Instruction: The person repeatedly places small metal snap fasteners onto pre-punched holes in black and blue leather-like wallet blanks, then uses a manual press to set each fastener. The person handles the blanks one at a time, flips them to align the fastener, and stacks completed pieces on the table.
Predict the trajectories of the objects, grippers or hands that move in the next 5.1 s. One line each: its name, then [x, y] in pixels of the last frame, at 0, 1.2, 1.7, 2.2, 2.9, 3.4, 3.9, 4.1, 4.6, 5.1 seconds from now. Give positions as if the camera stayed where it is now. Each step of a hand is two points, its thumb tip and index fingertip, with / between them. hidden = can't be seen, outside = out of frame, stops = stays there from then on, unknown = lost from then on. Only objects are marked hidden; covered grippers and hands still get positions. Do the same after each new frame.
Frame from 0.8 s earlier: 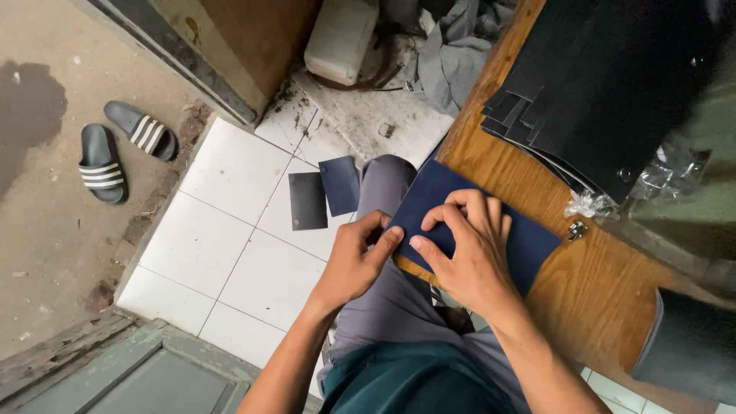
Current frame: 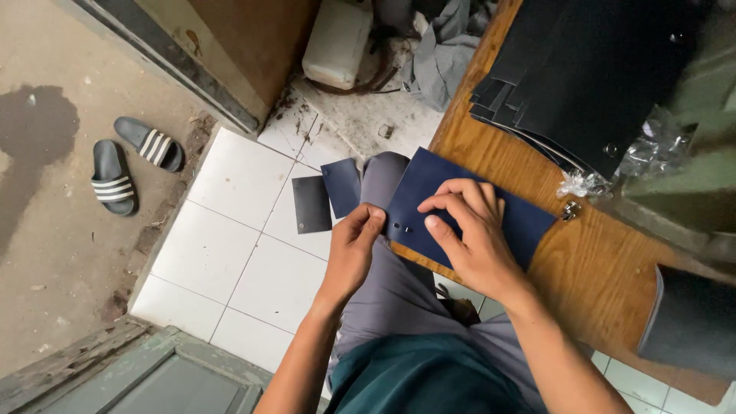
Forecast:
black and blue wallet blank with snaps: [466, 221] [481, 241] [509, 221] [534, 190] [523, 158] [592, 86] [613, 60] [612, 67] stops
left hand: [382, 210]/[390, 229] [426, 221]/[431, 209] [438, 224]/[437, 228] [455, 222]/[465, 214] [465, 208]/[501, 188] [570, 84]/[583, 47] [603, 66]/[600, 20] [655, 175]/[677, 146] [675, 345]/[689, 307] outside
right hand: [424, 217]/[423, 214] [560, 277]/[549, 259] [626, 269]/[627, 270] [585, 239]/[583, 197] [567, 252]/[559, 229] [570, 264]/[555, 225] [590, 327]/[586, 300] [644, 349]/[642, 330] outside outside

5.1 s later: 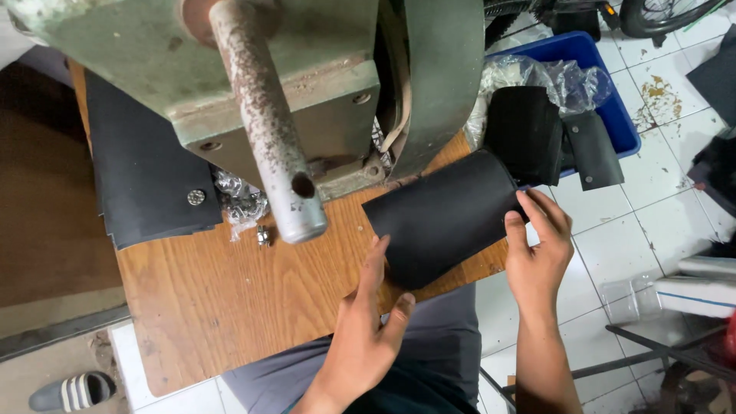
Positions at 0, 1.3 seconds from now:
black wallet blank with punched holes: [444, 221] [236, 313]
left hand: [406, 305]/[381, 242] [183, 322]/[134, 311]
right hand: [506, 216]/[517, 195] [270, 293]/[272, 281]

